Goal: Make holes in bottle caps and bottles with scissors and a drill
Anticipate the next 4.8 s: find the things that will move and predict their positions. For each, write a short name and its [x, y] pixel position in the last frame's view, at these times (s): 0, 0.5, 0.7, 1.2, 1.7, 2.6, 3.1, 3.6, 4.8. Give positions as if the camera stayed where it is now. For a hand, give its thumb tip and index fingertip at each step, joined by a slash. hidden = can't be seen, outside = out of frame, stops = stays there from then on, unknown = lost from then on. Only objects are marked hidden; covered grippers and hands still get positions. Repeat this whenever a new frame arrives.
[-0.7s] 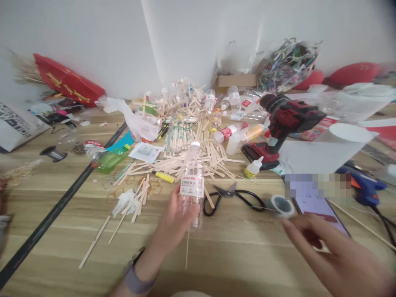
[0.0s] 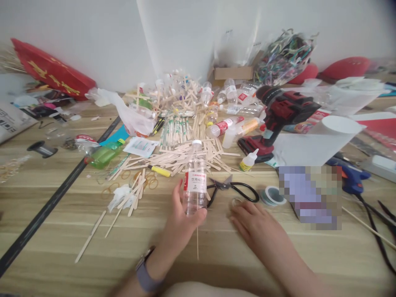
clear water bottle with skewer and stick propeller: [196, 182] [196, 176] [199, 175] [206, 176] [213, 176] [207, 180] stops
white plastic ring with string: [236, 204] [257, 212] stops
left hand: [205, 206]/[181, 180] [208, 199]/[187, 180] [213, 200]/[191, 180] [213, 209]/[200, 184] [202, 210]/[203, 195] [195, 194]/[194, 194] [148, 189]/[151, 193] [147, 176]/[150, 179] [203, 225]/[202, 233]
right hand: [234, 215]/[232, 212] [214, 237]/[213, 245] [215, 233]/[217, 243] [215, 227]/[222, 241] [218, 229]/[224, 237] [217, 233]/[223, 246] unknown

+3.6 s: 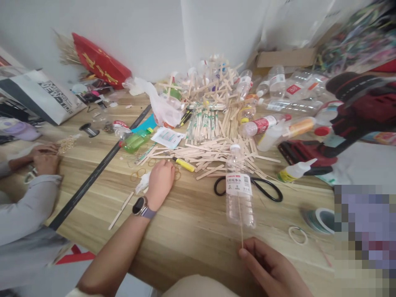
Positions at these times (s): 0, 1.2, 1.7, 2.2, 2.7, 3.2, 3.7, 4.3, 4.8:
yellow rubber band: hidden [231, 236] [241, 251] [241, 251] [241, 242] [241, 236] [240, 248] [242, 257] [243, 247]
left hand: [172, 168]/[174, 171] [230, 233]/[227, 241] [247, 243]/[236, 255] [249, 255]/[239, 252] [244, 254]/[239, 249] [241, 234]/[236, 241] [242, 236]/[233, 250] [245, 240]/[238, 251] [236, 261]/[237, 252]
right hand: [239, 246]/[246, 267] [241, 245]/[242, 260] [237, 245]/[246, 260] [241, 245]/[246, 258] [253, 237]/[249, 232] [254, 235]/[249, 228] [245, 251]/[244, 257] [233, 265]/[232, 277] [235, 247]/[245, 262]

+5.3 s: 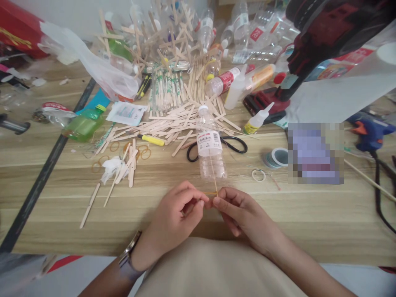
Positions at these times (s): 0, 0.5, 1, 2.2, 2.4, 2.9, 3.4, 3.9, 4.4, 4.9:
clear water bottle with skewer and stick propeller: [210, 144] [212, 143] [206, 141] [205, 145] [204, 144] [200, 141] [203, 144] stops
yellow rubber band: [212, 196] [214, 195] [214, 200] [211, 191] [213, 190] [211, 200] [216, 197] [216, 202] [212, 203] [213, 204]
left hand: [199, 201]/[207, 205] [203, 191]/[203, 205] [221, 201]/[214, 209] [220, 187]/[214, 200] [222, 186]/[218, 199] [218, 182]/[211, 194] [219, 189]/[213, 197] [214, 191]/[210, 196] [211, 193]/[209, 198] [208, 216]/[202, 207]
right hand: [211, 196]/[215, 210] [211, 199]/[215, 216] [211, 206]/[219, 223] [207, 195]/[209, 199] [210, 196]/[219, 204] [226, 212]/[225, 214] [224, 207]/[220, 218] [203, 211]/[205, 214] [198, 209]/[205, 215] [196, 209]/[209, 213]

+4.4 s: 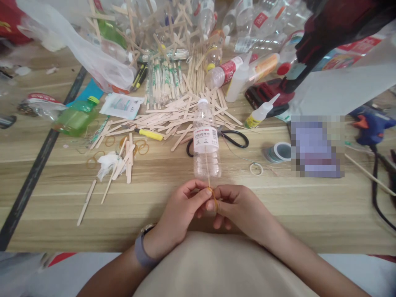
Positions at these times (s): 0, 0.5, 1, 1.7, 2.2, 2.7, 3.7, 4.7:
clear water bottle with skewer and stick propeller: [206, 140] [207, 140] [204, 139] [202, 141] [221, 128] [202, 139] [204, 139] [214, 136]
yellow rubber band: [214, 199] [215, 200] [213, 191] [212, 196] [215, 195] [212, 196] [225, 203] [215, 192]
left hand: [213, 189]/[210, 194] [210, 212]/[204, 203] [196, 194]/[206, 196] [208, 191]/[214, 201] [222, 198]/[220, 207] [227, 197]/[216, 205] [223, 195]/[215, 205] [212, 194]/[213, 209]
right hand: [199, 205]/[206, 210] [198, 205]/[211, 209] [208, 193]/[213, 206] [208, 201]/[212, 218] [207, 204]/[216, 220] [208, 197]/[212, 197] [242, 202]/[245, 212] [207, 196]/[204, 182]

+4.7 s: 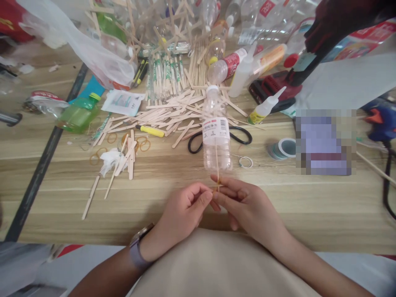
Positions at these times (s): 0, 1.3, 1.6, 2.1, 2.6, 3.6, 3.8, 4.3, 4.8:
clear water bottle with skewer and stick propeller: [216, 132] [217, 120] [200, 130] [189, 135] [190, 130] [226, 122] [275, 107] [232, 112] [198, 122]
yellow rubber band: [216, 189] [215, 192] [213, 184] [210, 186] [213, 182] [216, 190] [221, 179] [214, 180] [210, 190]
left hand: [213, 190]/[214, 205] [216, 195]/[217, 199] [226, 189]/[218, 195] [223, 190]/[211, 194] [221, 182]/[212, 189] [216, 181]/[208, 196] [209, 178]/[206, 196] [198, 184]/[205, 184] [210, 190]/[210, 187]
right hand: [208, 192]/[205, 178] [215, 194]/[216, 197] [212, 194]/[222, 198] [215, 190]/[217, 196] [245, 195]/[244, 201] [203, 196]/[201, 194] [206, 184]/[211, 194] [210, 183]/[212, 189] [203, 191]/[212, 199]

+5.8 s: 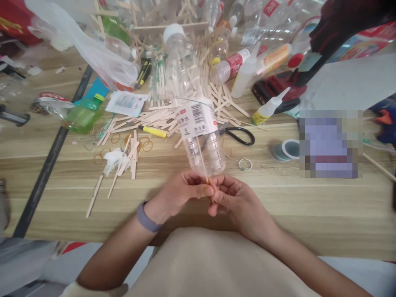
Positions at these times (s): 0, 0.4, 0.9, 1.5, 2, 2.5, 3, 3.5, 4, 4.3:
clear water bottle with skewer and stick propeller: [194, 111] [193, 122] [198, 125] [210, 132] [204, 131] [235, 131] [243, 131] [244, 129] [251, 128] [241, 134]
yellow rubber band: [207, 183] [210, 181] [211, 180] [212, 188] [209, 185] [216, 175] [216, 171] [217, 171] [223, 171] [223, 176]
left hand: [218, 191]/[210, 194] [221, 184]/[212, 191] [221, 176]/[211, 187] [219, 186]/[212, 193] [216, 184]/[215, 186] [209, 189]/[213, 188] [207, 182]/[210, 194] [207, 182]/[211, 189] [205, 180]/[210, 182] [219, 181]/[218, 186]
right hand: [210, 189]/[210, 191] [205, 185]/[208, 188] [223, 199]/[224, 210] [215, 195]/[223, 208] [205, 193]/[209, 207] [211, 178]/[213, 191] [210, 176]/[213, 192] [211, 174]/[211, 189] [218, 176]/[215, 185] [218, 181]/[214, 191]

